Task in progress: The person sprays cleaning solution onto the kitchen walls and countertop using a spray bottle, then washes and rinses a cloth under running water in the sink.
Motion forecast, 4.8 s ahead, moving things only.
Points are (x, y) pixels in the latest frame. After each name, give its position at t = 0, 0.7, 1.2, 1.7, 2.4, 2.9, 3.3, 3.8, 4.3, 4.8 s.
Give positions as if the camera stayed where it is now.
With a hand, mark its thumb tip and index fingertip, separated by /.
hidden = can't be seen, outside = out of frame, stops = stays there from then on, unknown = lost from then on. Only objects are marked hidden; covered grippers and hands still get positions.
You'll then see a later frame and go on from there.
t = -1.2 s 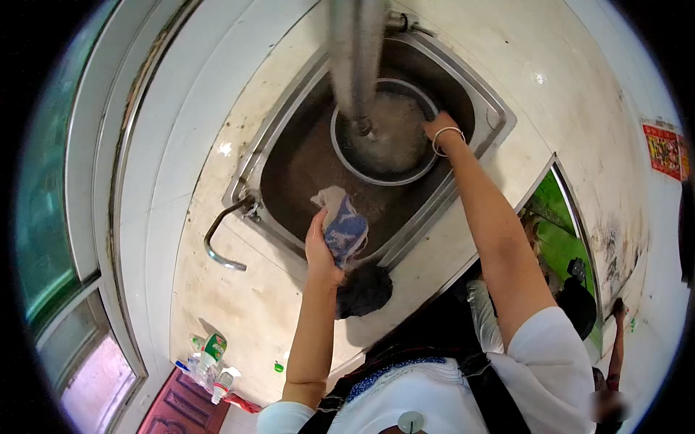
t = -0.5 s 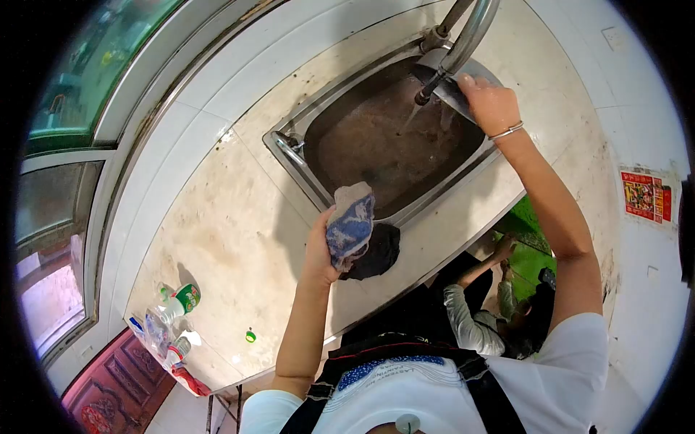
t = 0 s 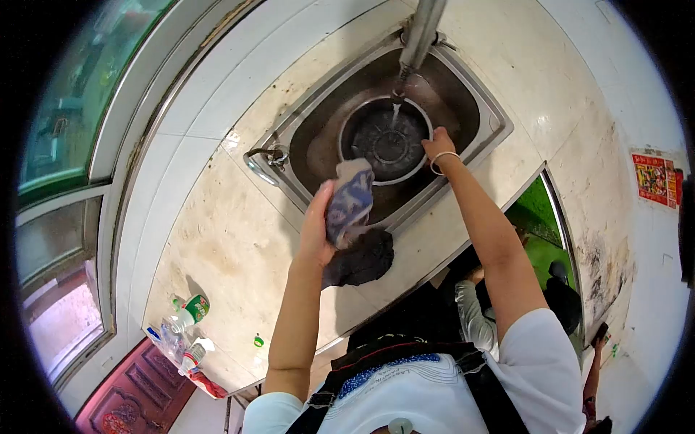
round metal basin: (386, 141) (386, 126) (355, 139) (385, 116) stops
blue and beige cloth: (350, 203) (380, 162) (369, 181) (359, 178) (354, 181) (358, 166) (365, 133) (394, 127) (417, 121) (378, 103)
left hand: (329, 181)/(346, 178) (356, 162)/(358, 145) (349, 191)/(348, 177) (340, 192)/(337, 178) (333, 198)/(330, 184) (345, 166)/(344, 152) (348, 116)/(351, 101) (372, 141)/(365, 136) (429, 121)/(423, 117) (389, 89)/(379, 89)
right hand: (424, 137)/(436, 126) (415, 129)/(419, 117) (392, 132)/(389, 123) (381, 139)/(380, 129) (389, 142)/(391, 139) (412, 115)/(414, 112) (384, 133)/(378, 118) (409, 117)/(410, 108) (403, 97)/(392, 102) (400, 107)/(395, 93)

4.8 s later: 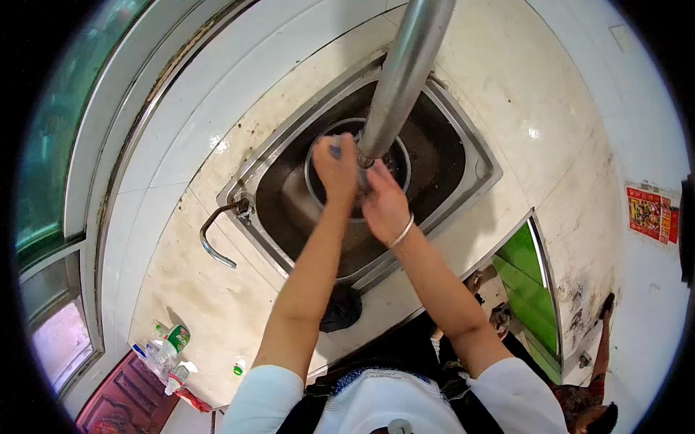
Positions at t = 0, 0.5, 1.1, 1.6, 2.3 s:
blue and beige cloth: (347, 157) (359, 170) (364, 178) (358, 205) (321, 315)
left hand: (360, 142)/(350, 138) (346, 126)/(340, 128) (382, 185)/(374, 180) (352, 189)/(356, 195) (290, 281)/(296, 299)
right hand: (371, 165)/(368, 145) (362, 173)/(353, 158) (378, 152)/(363, 159) (355, 186)/(356, 195) (429, 80)/(435, 89)

